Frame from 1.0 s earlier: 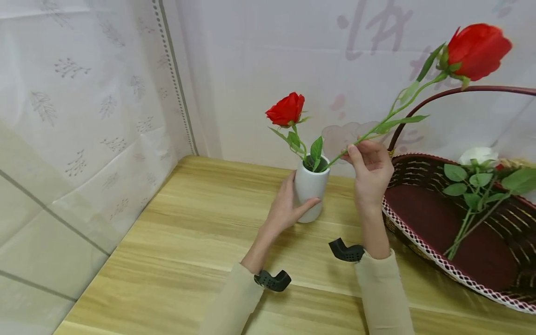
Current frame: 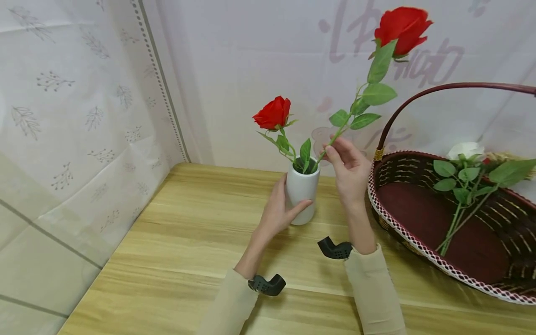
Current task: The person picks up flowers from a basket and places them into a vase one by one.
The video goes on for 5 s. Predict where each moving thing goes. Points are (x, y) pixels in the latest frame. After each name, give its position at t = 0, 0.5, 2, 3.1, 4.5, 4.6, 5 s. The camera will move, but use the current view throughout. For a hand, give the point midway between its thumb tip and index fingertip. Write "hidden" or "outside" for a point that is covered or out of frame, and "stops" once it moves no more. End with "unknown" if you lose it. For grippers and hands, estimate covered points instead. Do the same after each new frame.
long-stemmed red rose: (372, 84) (353, 88) (323, 102) (319, 104) stops
right hand: (323, 143) (316, 149) (309, 153) (311, 152) (373, 155) (380, 155) (397, 160)

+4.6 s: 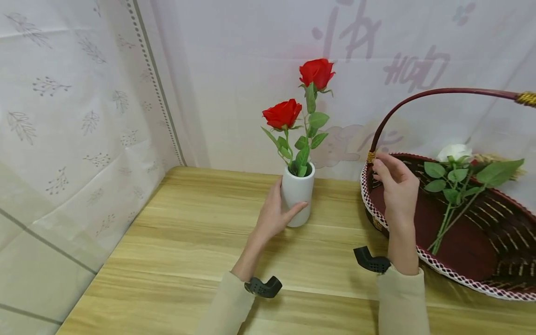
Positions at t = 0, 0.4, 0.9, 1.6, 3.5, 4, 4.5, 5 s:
cream daisy-like flower: (484, 185) (484, 185) (484, 185) (484, 185) hidden (482, 183) (487, 183) (496, 179)
right hand: (372, 158) (389, 162) (415, 167) (461, 176) unknown

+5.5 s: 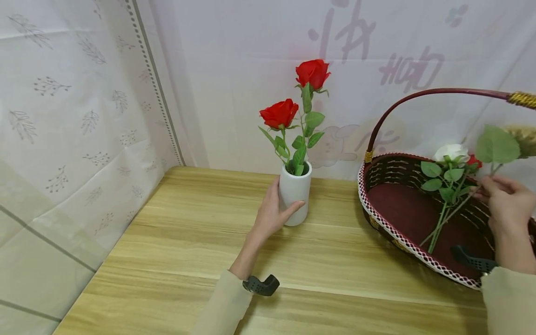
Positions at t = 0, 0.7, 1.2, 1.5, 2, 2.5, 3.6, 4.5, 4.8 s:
cream daisy-like flower: (494, 170) (496, 155) (476, 150) (460, 151) (434, 151) (412, 151) (391, 125) (419, 87) (420, 83)
right hand: (483, 176) (481, 159) (458, 156) (445, 156) (419, 158) (394, 164) (376, 139) (394, 102) (395, 96)

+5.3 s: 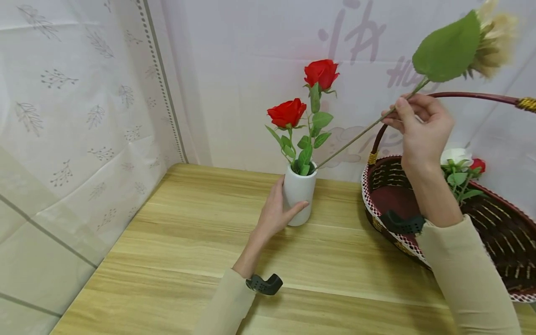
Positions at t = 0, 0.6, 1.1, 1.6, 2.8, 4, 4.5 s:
cream daisy-like flower: (420, 87) (399, 95) (386, 102) (374, 112) (361, 114) (346, 122) (338, 126)
right hand: (396, 98) (378, 105) (367, 113) (356, 121) (338, 129) (322, 144) (315, 149)

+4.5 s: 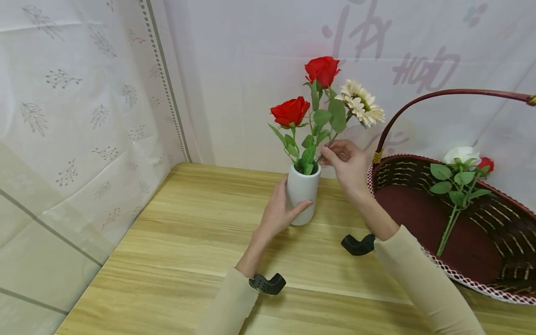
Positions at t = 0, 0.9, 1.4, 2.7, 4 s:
right hand: (319, 148) (314, 153) (314, 153) (331, 163) (389, 165)

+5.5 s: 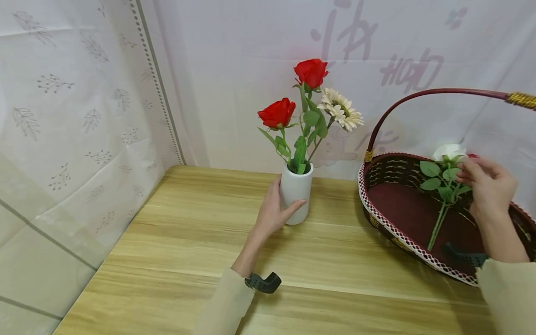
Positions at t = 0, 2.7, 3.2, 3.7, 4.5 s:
small red rose: (471, 160) hidden hidden (489, 175) (497, 166)

